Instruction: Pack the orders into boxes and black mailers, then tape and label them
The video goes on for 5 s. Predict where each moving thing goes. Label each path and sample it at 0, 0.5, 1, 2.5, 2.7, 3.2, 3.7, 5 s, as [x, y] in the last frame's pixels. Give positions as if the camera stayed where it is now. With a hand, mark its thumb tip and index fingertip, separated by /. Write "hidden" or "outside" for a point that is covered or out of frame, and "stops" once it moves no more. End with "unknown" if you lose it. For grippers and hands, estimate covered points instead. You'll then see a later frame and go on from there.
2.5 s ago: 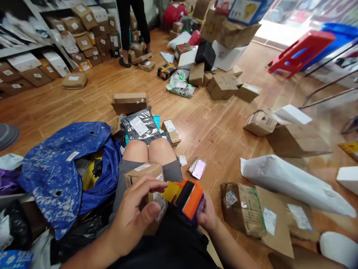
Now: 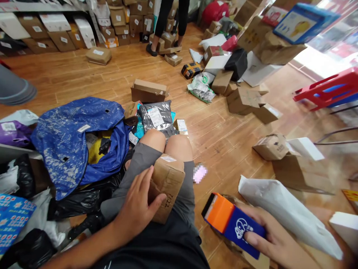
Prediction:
small brown cardboard box marked 1122: [165, 187] [162, 181] [160, 178] [152, 137] [151, 137] [145, 134] [147, 133] [152, 126]
blue and orange tape dispenser: [232, 224] [216, 208] [205, 200] [185, 152] [191, 169] [173, 153] [180, 137] [190, 147]
left hand: [157, 189]/[152, 166] [155, 178]/[156, 169] [156, 192]/[152, 169] [146, 132]/[147, 125] [141, 132]/[143, 125] [142, 139]/[132, 115] [143, 131]/[147, 122] [149, 140]/[149, 121]
right hand: [242, 231]/[229, 221] [224, 215]/[218, 214] [213, 207]/[207, 205] [187, 151]/[180, 158] [192, 166]/[184, 171] [172, 151]/[174, 162] [184, 135]/[180, 148] [193, 140]/[181, 148]

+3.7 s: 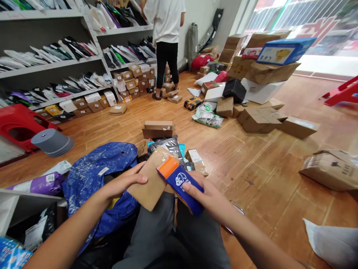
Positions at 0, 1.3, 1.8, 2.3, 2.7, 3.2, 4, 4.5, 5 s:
small brown cardboard box marked 1122: [152, 178] [157, 170] [150, 173] [157, 182] [157, 176] [153, 177] [144, 171] [147, 171] [147, 168]
blue and orange tape dispenser: [181, 184] [191, 195] [175, 175] [175, 172] [173, 173] [193, 194] [174, 195] [167, 193] [181, 201]
left hand: [147, 179]/[153, 165] [155, 185]/[154, 165] [146, 167]/[143, 153] [158, 182]/[148, 162] [158, 191]/[152, 161] [152, 182]/[149, 156] [135, 168]/[141, 167] [141, 178]/[136, 158] [135, 169]/[137, 158]
right hand: [181, 184]/[185, 194] [188, 190]/[185, 194] [175, 175]/[174, 178] [174, 171]/[173, 176] [171, 173]/[175, 181] [196, 193]/[190, 198] [173, 196]/[175, 200] [166, 193]/[167, 197] [182, 209]/[186, 212]

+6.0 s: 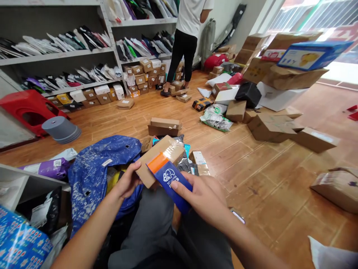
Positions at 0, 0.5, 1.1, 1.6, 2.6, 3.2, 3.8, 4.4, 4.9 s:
small brown cardboard box marked 1122: [158, 158] [160, 166] [155, 166] [154, 162] [159, 172] [163, 178] [164, 181] [164, 180] [176, 197]
blue and orange tape dispenser: [170, 181] [181, 206] [172, 202] [170, 196] [182, 208] [185, 227] [186, 226] [185, 175] [192, 168]
left hand: [141, 162]/[149, 160] [142, 164]/[150, 163] [141, 167]/[138, 153] [136, 160]/[141, 158] [147, 179]/[153, 193] [165, 201]/[162, 173] [164, 196]/[163, 173] [161, 182]/[156, 167] [158, 168]/[159, 162]
right hand: [170, 181]/[170, 187] [182, 211]/[179, 213] [170, 202]/[173, 209] [170, 199]/[170, 202] [180, 213]/[181, 216] [181, 226]/[187, 233] [182, 225]/[190, 230] [168, 190]/[182, 173] [185, 189]/[188, 167]

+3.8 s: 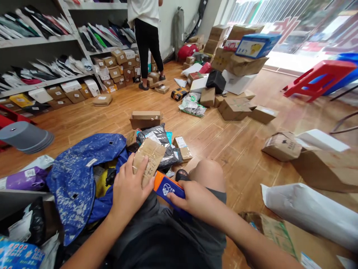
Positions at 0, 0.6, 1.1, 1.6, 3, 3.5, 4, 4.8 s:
small brown cardboard box marked 1122: [148, 161] [148, 161] [159, 172] [176, 215] [169, 225] [175, 227] [184, 229] [185, 225]
blue and orange tape dispenser: [171, 194] [166, 155] [171, 147] [192, 187] hidden hidden outside [236, 266]
left hand: [150, 174]/[147, 156] [145, 164]/[140, 153] [142, 152]/[143, 148] [157, 185]/[160, 174] [139, 226]/[144, 232] [138, 219]/[143, 219] [153, 219]/[154, 220] [178, 237]/[188, 204]
right hand: [168, 193]/[175, 196] [153, 169]/[165, 155] [166, 165]/[169, 147] [196, 207]/[194, 187] unknown

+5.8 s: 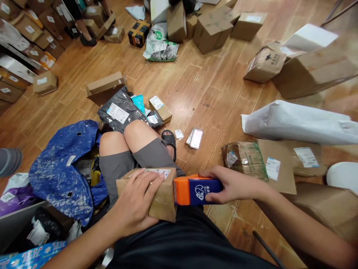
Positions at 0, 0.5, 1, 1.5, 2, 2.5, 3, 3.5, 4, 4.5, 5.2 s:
small brown cardboard box marked 1122: [150, 193] [136, 180] [82, 181] [98, 212] [92, 218] [102, 154] [117, 154] [110, 153] [105, 157] [110, 156] [118, 145]
blue and orange tape dispenser: [197, 190] [198, 168] [127, 158] [120, 174] [129, 192] [103, 142] [167, 136] [163, 140] [163, 142] [159, 142] [159, 126]
left hand: [154, 209]/[161, 175] [126, 201]/[118, 158] [80, 205]/[48, 154] [101, 204]/[112, 164] [83, 224]/[106, 185] [100, 179]/[86, 133] [106, 168]/[93, 145] [102, 167]/[67, 144] [113, 171]/[109, 157] [129, 164]/[114, 132] [102, 174]/[94, 128]
right hand: [205, 201]/[209, 192] [197, 175]/[197, 172] [120, 160]/[132, 162] [109, 175]/[126, 177] [119, 175]/[135, 189] [76, 148]/[117, 153] [161, 142]/[166, 138] [159, 149]/[165, 144] [163, 148]/[170, 146] [161, 148]/[167, 144] [164, 128]/[165, 130]

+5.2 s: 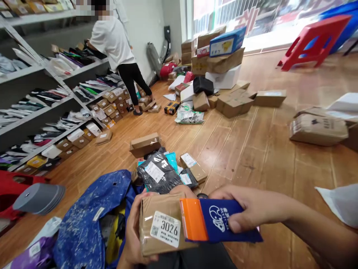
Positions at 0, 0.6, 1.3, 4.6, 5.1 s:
small brown cardboard box marked 1122: [164, 223] [128, 224] [123, 232] [162, 218] [164, 208]
blue and orange tape dispenser: [219, 220] [182, 212] [193, 217] [234, 245] [234, 245]
left hand: [148, 268]/[142, 193] [148, 260]/[120, 191] [121, 261]/[113, 211] [167, 258]/[144, 203] [177, 253]/[156, 195]
right hand: [233, 234]/[224, 223] [158, 237]/[165, 224] [173, 235]/[186, 226] unknown

